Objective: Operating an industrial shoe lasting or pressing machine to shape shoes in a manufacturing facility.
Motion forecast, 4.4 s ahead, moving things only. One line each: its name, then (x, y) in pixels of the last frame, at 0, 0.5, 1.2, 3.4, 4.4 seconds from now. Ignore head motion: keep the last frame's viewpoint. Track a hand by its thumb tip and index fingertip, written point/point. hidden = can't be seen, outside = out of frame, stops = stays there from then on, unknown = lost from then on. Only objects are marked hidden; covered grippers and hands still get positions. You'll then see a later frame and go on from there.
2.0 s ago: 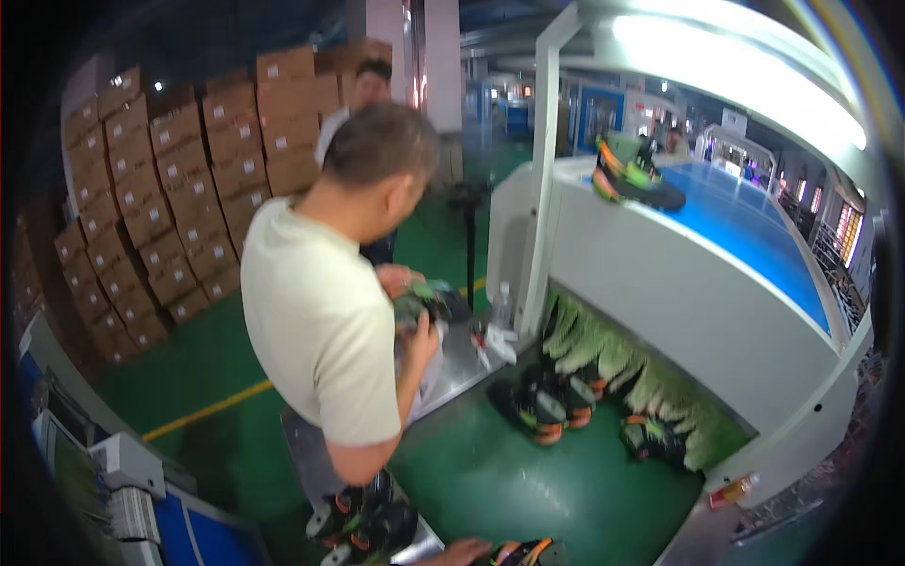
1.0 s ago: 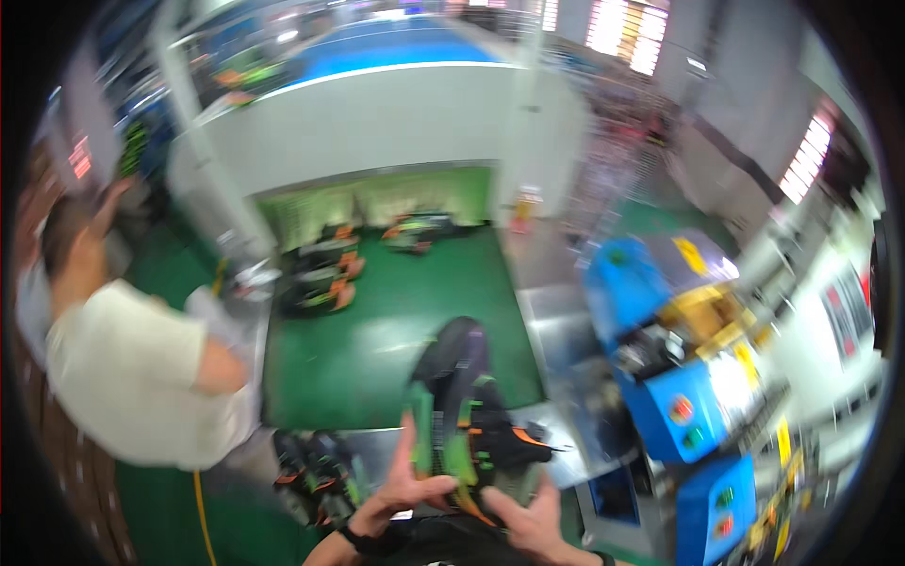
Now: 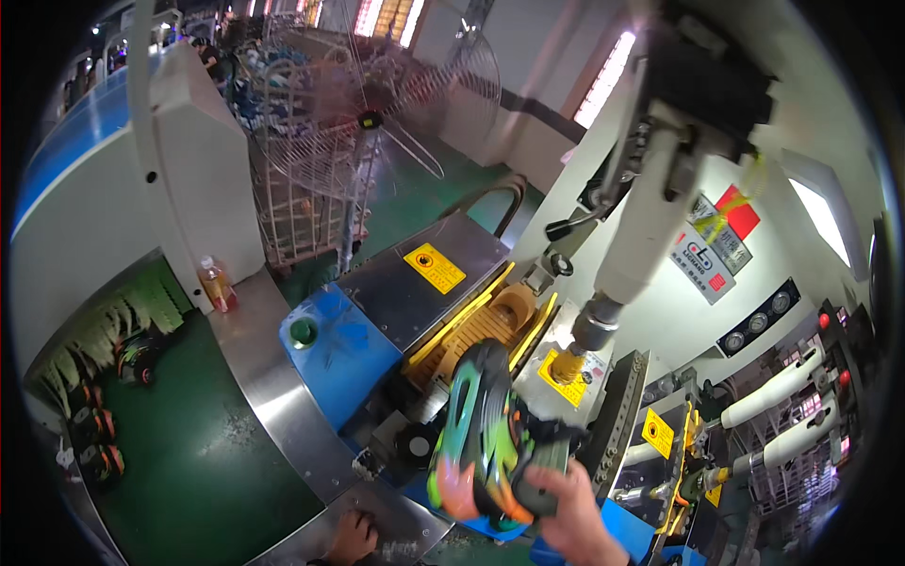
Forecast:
black and green sneaker: (492, 439) (497, 338) (490, 335) (501, 320) (501, 320)
left hand: (379, 531)/(376, 517) (384, 542)/(376, 535) (378, 539)/(372, 530) unknown
right hand: (530, 474)/(526, 456) (519, 326)/(528, 327) (492, 335)/(514, 329) (594, 565)/(601, 552) outside

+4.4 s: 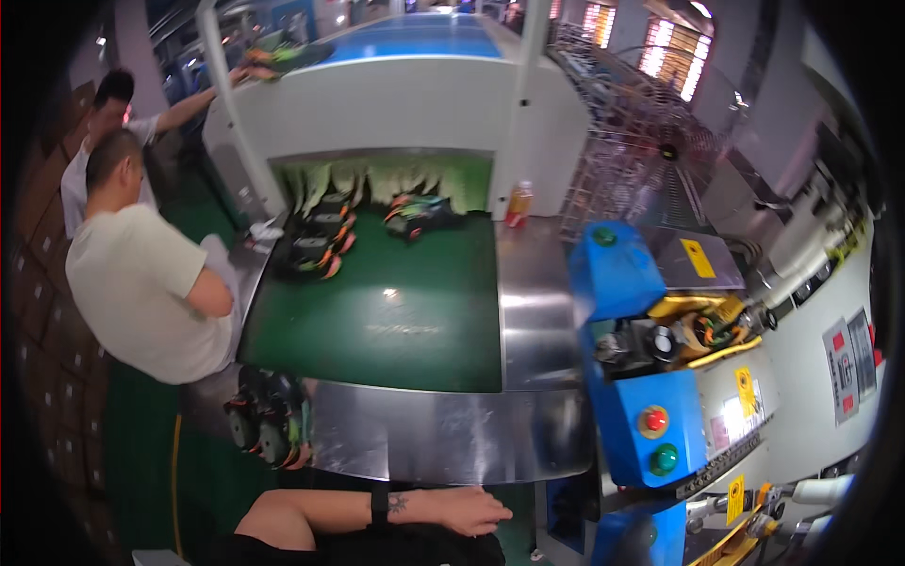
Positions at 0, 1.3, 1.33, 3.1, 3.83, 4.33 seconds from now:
black and green sneaker: (288, 420) (302, 402) (304, 402) (317, 414) stops
black and green sneaker: (311, 260) (311, 260) (311, 260) (383, 371) (488, 456) (475, 430)
left hand: (490, 527)/(504, 515) (291, 441)/(272, 422) (291, 441)/(271, 422) (321, 342)/(341, 335) (395, 429)/(437, 402) (439, 417)/(456, 395)
right hand: outside (301, 453)/(327, 421) (303, 452)/(329, 421) (418, 415)/(430, 388) (552, 509)/(556, 494) (482, 496)/(521, 472)

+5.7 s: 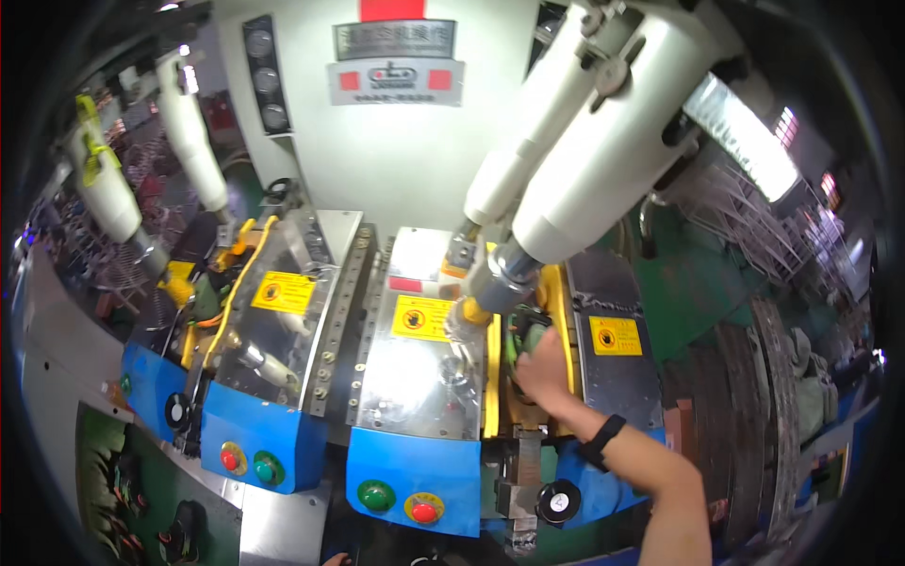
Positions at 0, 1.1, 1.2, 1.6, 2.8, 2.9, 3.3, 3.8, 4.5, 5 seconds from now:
black and green sneaker: (182, 533) (182, 533) (182, 533) (182, 533) outside outside outside (199, 548) outside (232, 509)
left hand: outside/(349, 555) outside outside outside outside outside outside/(177, 548) (132, 524)/(155, 495) (171, 547)/(190, 513) (175, 481)/(184, 448)
right hand: (533, 350)/(549, 332) (305, 540)/(297, 510) outside/(299, 549) outside outside outside outside outside/(249, 553) outside/(333, 561) outside/(295, 538)

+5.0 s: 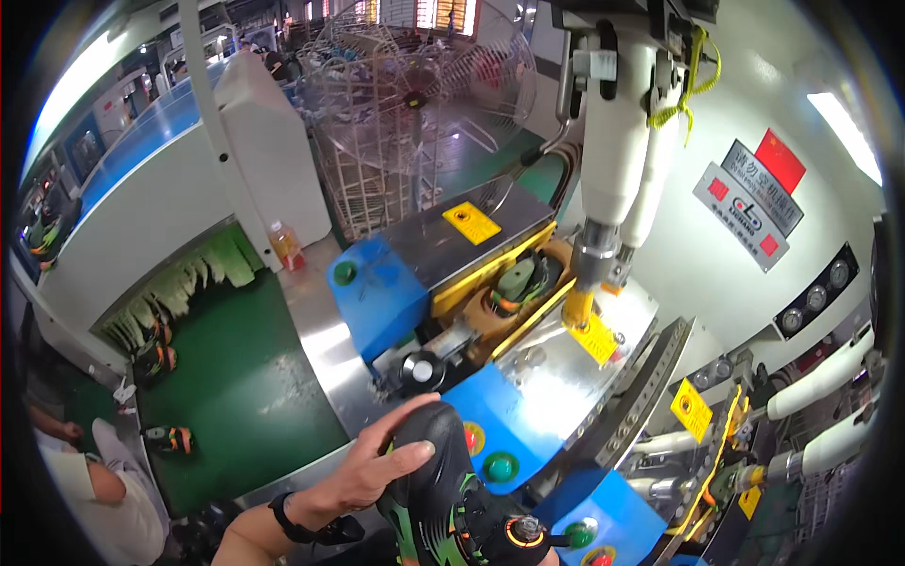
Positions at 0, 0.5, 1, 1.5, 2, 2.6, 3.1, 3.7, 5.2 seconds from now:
black and green sneaker: (522, 282) (521, 284) (387, 233) (285, 354) (296, 393) (307, 394) (330, 443) (298, 526) hidden
black and green sneaker: (235, 531) (235, 531) (235, 531) (235, 531) (235, 531) (235, 531) (235, 531) (235, 531) outside
black and green sneaker: (452, 495) (500, 415) (483, 332) (529, 291) (523, 286) (525, 280) (507, 283) stops
left hand: (424, 449)/(431, 402) (524, 292)/(519, 267) (339, 277)/(349, 236) (248, 383)/(253, 370) (271, 425)/(269, 415) (272, 427)/(273, 416) (295, 472)/(300, 443) (323, 551)/(292, 535) outside
right hand: outside/(492, 544) (515, 504)/(535, 480) (517, 378)/(531, 357) (550, 273)/(558, 277) (532, 275)/(558, 270) (513, 273)/(546, 270) (474, 486)/(509, 450) (338, 540)/(333, 519) unknown

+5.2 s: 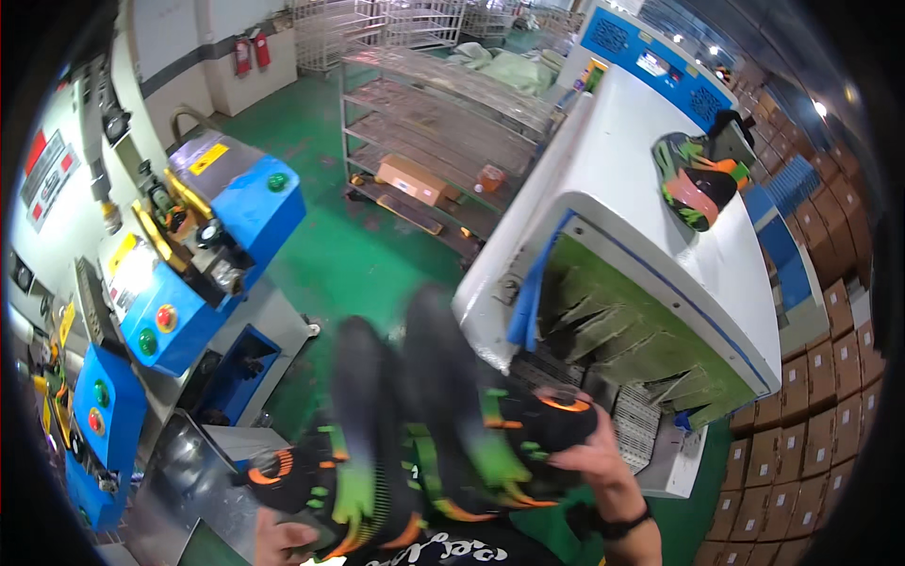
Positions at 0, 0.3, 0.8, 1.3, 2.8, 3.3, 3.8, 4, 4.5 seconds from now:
black and green sneaker: (481, 417) (644, 439) (658, 413) hidden hidden hidden hidden hidden hidden
black and green sneaker: (346, 446) (549, 393) (569, 374) hidden hidden hidden hidden hidden hidden
black and green sneaker: outside outside outside outside (175, 564) (109, 299) (86, 340) (82, 346) (108, 297)
left hand: (314, 535)/(309, 473) (538, 428)/(529, 378) (531, 428)/(531, 382) (292, 565)/outside outside/(166, 556) (76, 361)/(98, 333) (82, 382)/(97, 355) (80, 388)/(96, 359) (74, 338)/(96, 321)
right hand: (544, 465)/(541, 397) (656, 450)/(673, 427) (670, 420)/(687, 405) (244, 546)/(237, 540) (189, 548)/(174, 530) (198, 289)/(156, 263) (160, 288)/(138, 289) (152, 290)/(135, 293) (181, 293)/(166, 272)

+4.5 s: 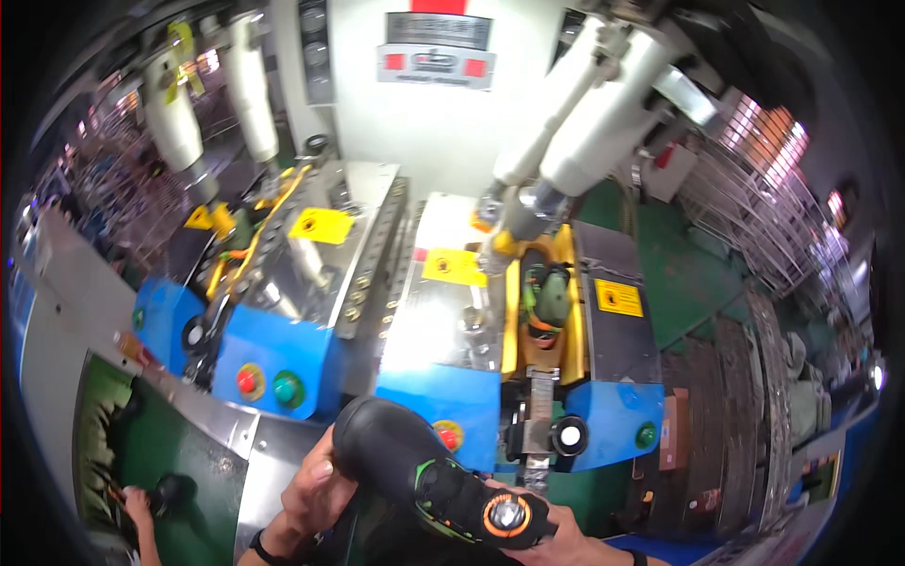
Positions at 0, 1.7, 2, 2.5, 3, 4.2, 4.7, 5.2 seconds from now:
black and green sneaker: (544, 300) (304, 539) (320, 525) (319, 528) (291, 526) (244, 529) hidden hidden
black and green sneaker: (431, 478) (550, 277) (545, 285) (541, 278) (541, 288) hidden hidden hidden
black and green sneaker: (163, 497) (163, 497) (163, 497) (163, 497) (163, 497) (158, 508) (164, 546) (166, 544)
left hand: (329, 466)/(371, 408) (317, 565)/(303, 548) (308, 556)/(300, 545) (304, 554)/(289, 524) (276, 545)/(267, 520) outside (198, 554)/(203, 545) outside/(203, 540)
right hand: (503, 540)/(510, 495) (559, 279)/(566, 271) (545, 294)/(558, 278) (526, 307)/(547, 271) (340, 423)/(351, 383) (184, 517)/(165, 495) (174, 554)/(163, 531) outside/(233, 545)

